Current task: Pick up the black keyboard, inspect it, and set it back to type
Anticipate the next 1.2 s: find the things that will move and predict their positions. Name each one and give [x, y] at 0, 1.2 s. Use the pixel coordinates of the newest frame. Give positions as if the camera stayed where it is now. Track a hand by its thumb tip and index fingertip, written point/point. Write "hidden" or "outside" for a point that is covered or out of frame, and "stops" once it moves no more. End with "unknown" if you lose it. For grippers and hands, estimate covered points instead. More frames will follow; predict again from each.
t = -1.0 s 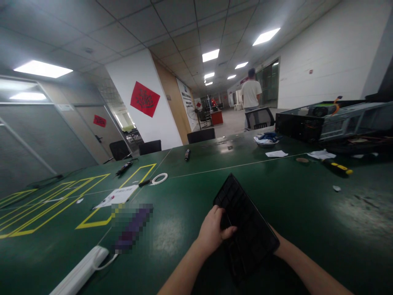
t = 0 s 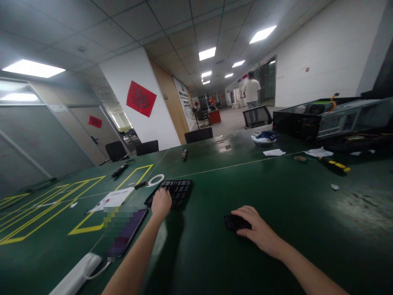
black computer mouse: [237, 223] [338, 203]
left hand: [167, 194]/[165, 195] [181, 229]/[174, 234]
right hand: [240, 230]/[233, 212] [331, 205]/[338, 191]

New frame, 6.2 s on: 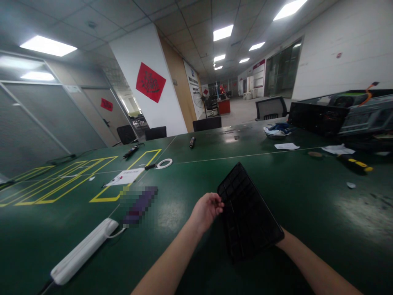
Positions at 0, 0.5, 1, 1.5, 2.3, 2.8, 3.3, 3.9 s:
black keyboard: hidden [249, 212] [224, 192] [187, 175] [189, 178] stops
black computer mouse: hidden hidden [247, 213] [239, 211] [265, 195] [337, 202] [298, 203] [251, 204]
left hand: [219, 199]/[220, 200] [235, 220]/[232, 201] [214, 195]/[210, 191] [192, 174]/[184, 177] [186, 209]/[183, 211] [186, 209]/[183, 212] [177, 199]/[174, 211] [185, 180]/[183, 175]

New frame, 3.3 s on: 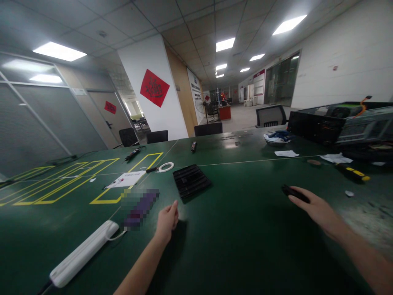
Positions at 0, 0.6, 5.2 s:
black keyboard: [192, 182] [192, 180] [231, 202]
black computer mouse: [299, 210] [252, 210] hidden
left hand: [178, 202]/[176, 215] [187, 184]/[184, 179] [219, 206]/[215, 200]

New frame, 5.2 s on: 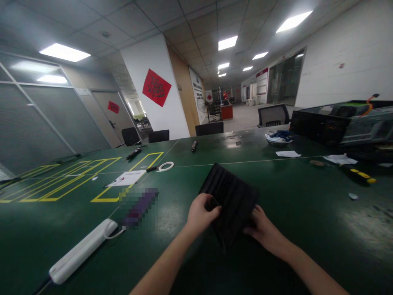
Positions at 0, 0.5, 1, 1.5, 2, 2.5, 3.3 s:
black keyboard: [228, 203] [186, 180] [187, 181] stops
black computer mouse: hidden [241, 220] [242, 220] [327, 200] [321, 201] [250, 218] [249, 216]
left hand: [217, 207]/[213, 201] [189, 180]/[183, 183] [180, 220]/[189, 218] [185, 219]/[183, 212] [180, 219]/[179, 224] [173, 190]/[174, 195] [192, 182]/[186, 183]
right hand: [243, 229]/[236, 213] [243, 229]/[236, 211] [242, 230]/[235, 212] [317, 198]/[327, 194] [312, 200]/[322, 196] [252, 225]/[246, 204] [253, 223]/[246, 202]

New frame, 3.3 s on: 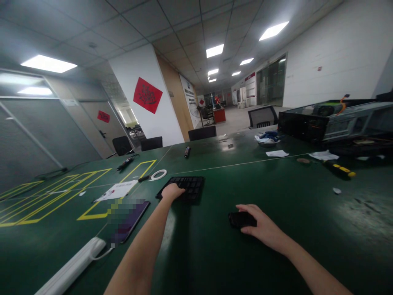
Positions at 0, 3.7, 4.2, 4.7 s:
black keyboard: [182, 189] [247, 229] [247, 229] [226, 211]
left hand: [186, 190]/[180, 191] [224, 226]/[229, 224] [232, 230]/[228, 214] [216, 214]/[211, 207]

